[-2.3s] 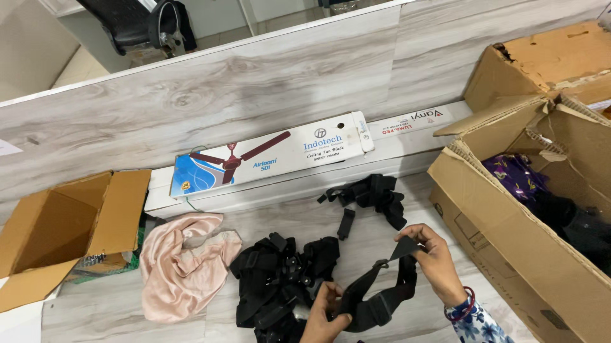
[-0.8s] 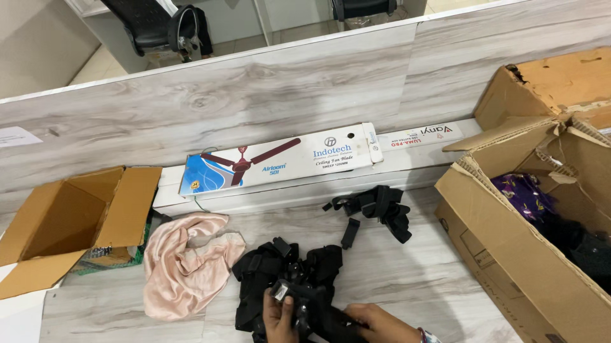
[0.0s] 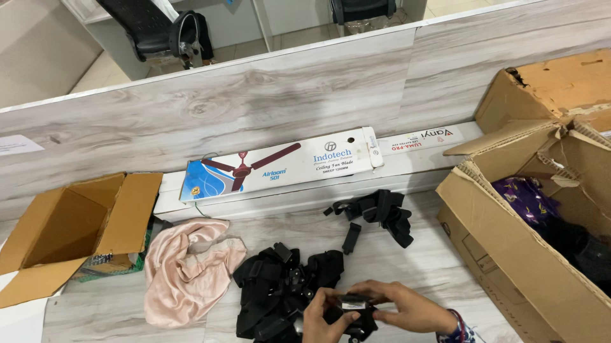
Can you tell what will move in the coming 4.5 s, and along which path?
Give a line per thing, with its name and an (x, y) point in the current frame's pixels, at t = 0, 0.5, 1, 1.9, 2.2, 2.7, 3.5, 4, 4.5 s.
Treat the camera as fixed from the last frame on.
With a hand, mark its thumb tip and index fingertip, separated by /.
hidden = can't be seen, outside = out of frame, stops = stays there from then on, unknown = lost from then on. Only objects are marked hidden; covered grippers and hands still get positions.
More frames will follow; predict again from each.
black head strap with mount: (351, 313) (359, 285) (351, 315) (350, 303) (361, 307) (425, 313) outside outside outside
left hand: (356, 312)/(342, 297) (330, 300)/(311, 278) (356, 319)/(351, 297) (354, 312)/(348, 297) (365, 323)/(357, 299) (425, 325)/(413, 282) (537, 295)/(549, 282) (583, 309)/(601, 269) (500, 315)/(507, 288)
right hand: (372, 309)/(352, 286) (365, 279)/(361, 265) (356, 311)/(348, 300) (358, 315)/(345, 273) (366, 328)/(358, 271) (432, 324)/(429, 295) outside outside (579, 313)/(570, 283)

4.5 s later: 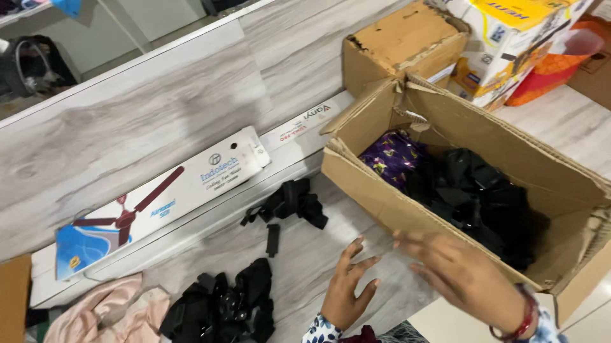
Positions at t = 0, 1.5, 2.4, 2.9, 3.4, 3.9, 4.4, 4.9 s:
black head strap with mount: (308, 206) (270, 308) (280, 293) (277, 311) (276, 318) (278, 320) (303, 311) (296, 319)
left hand: (380, 284)/(380, 258) (256, 322)/(254, 301) (258, 317)/(236, 294) (262, 335)/(252, 309) outside/(246, 312) outside/(252, 321) (294, 337)/(280, 311) outside/(270, 322)
right hand: (418, 270)/(405, 247) (265, 326)/(264, 313) (249, 329)/(242, 285) outside/(242, 302) outside/(238, 314) (272, 322)/(258, 314) (265, 308)/(266, 284) (263, 321)/(260, 315)

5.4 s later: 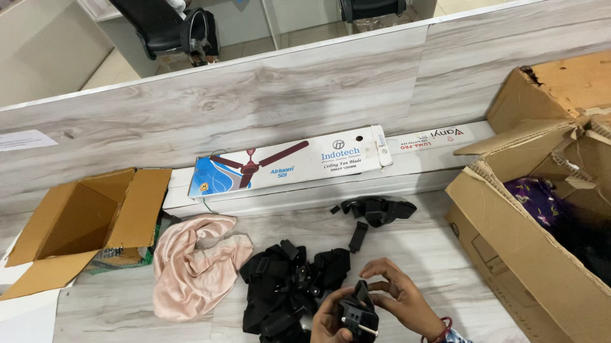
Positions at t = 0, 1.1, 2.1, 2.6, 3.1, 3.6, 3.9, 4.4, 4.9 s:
black head strap with mount: (357, 314) (354, 279) (528, 303) outside outside outside hidden hidden hidden
black head strap with mount: (385, 210) (385, 210) (385, 210) (385, 210) (385, 210) (385, 210) (385, 210) (384, 220) (381, 247)
left hand: (351, 323)/(349, 288) (344, 301)/(322, 279) (453, 321)/(448, 292) (585, 335)/(590, 324) outside (521, 340)/(528, 312) (416, 337)/(414, 311) outside/(357, 329) (378, 337)/(374, 318)
right hand: (373, 298)/(366, 278) (362, 301)/(364, 254) (503, 330)/(528, 282) outside outside outside (425, 258)/(424, 240) (379, 243)/(377, 224) (408, 228)/(400, 231)

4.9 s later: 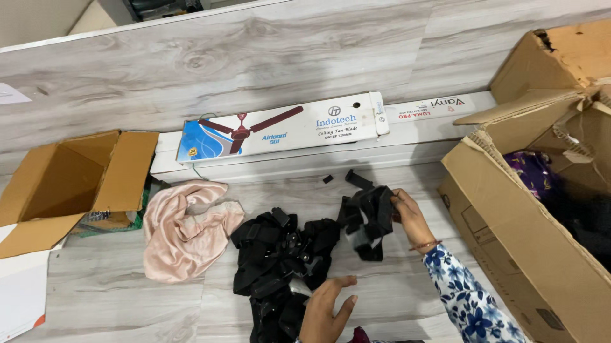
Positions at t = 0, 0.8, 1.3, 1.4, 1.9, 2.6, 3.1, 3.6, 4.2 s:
black head strap with mount: (368, 217) (372, 266) (347, 272) (345, 272) (353, 267) (349, 251) (344, 248) (357, 254) (371, 276)
left hand: (356, 297)/(353, 280) (357, 262)/(351, 246) (323, 261)/(326, 250) (329, 264)/(329, 251) (353, 275)/(324, 237) (335, 244)/(316, 221) (335, 243)/(328, 225) (355, 255)/(354, 241) (361, 270)/(369, 266)
right hand: (394, 198)/(386, 201) (383, 271)/(384, 237) (378, 250)/(381, 224) (360, 287)/(360, 230) (353, 275)/(348, 246) (366, 244)/(367, 221) (350, 268)/(347, 236) (356, 261)/(356, 230) (368, 272)/(362, 257)

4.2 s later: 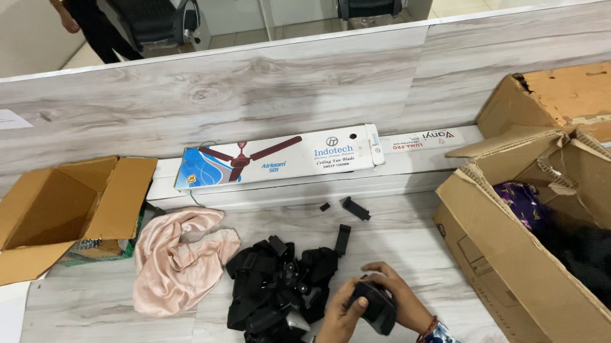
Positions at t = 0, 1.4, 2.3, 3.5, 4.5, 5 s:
black head strap with mount: (373, 304) (357, 300) (465, 296) outside outside outside
left hand: (364, 297)/(371, 294) (357, 304)/(353, 297) (448, 334)/(456, 311) outside (449, 312)/(454, 297) (337, 332)/(332, 310)
right hand: (370, 300)/(364, 284) (367, 297)/(355, 282) (456, 315)/(469, 284) outside (517, 318)/(518, 285) (357, 297)/(350, 282)

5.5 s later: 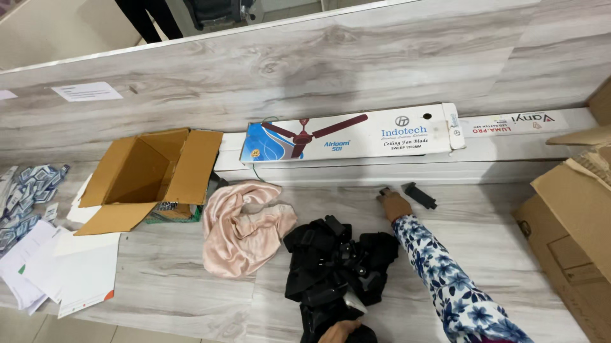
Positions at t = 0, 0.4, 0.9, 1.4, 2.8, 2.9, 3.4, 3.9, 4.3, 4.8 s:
black plastic phone clamp: (411, 219) (413, 216) (418, 188) (408, 195) hidden hidden hidden hidden hidden hidden
black plastic phone clamp with knob: (420, 196) (420, 196) (407, 229) (410, 230) (410, 230) (410, 230) (410, 230) (407, 228) (405, 239) (417, 257)
small black plastic piece: (384, 191) (393, 206) hidden hidden hidden hidden hidden hidden hidden hidden
left hand: (360, 336)/(357, 316) (366, 309)/(366, 295) (385, 283)/(387, 271) (377, 235)/(375, 222) outside outside (505, 259)/(515, 231) (379, 243)/(377, 235) (391, 244)/(385, 235) (421, 245)/(416, 230)
right hand: (386, 202)/(375, 194) (389, 217)/(388, 214) (413, 200)/(417, 196) (412, 217)/(410, 213) outside outside (546, 289)/(544, 272) (413, 252)/(416, 238) (417, 248)/(416, 245) (434, 280)/(429, 262)

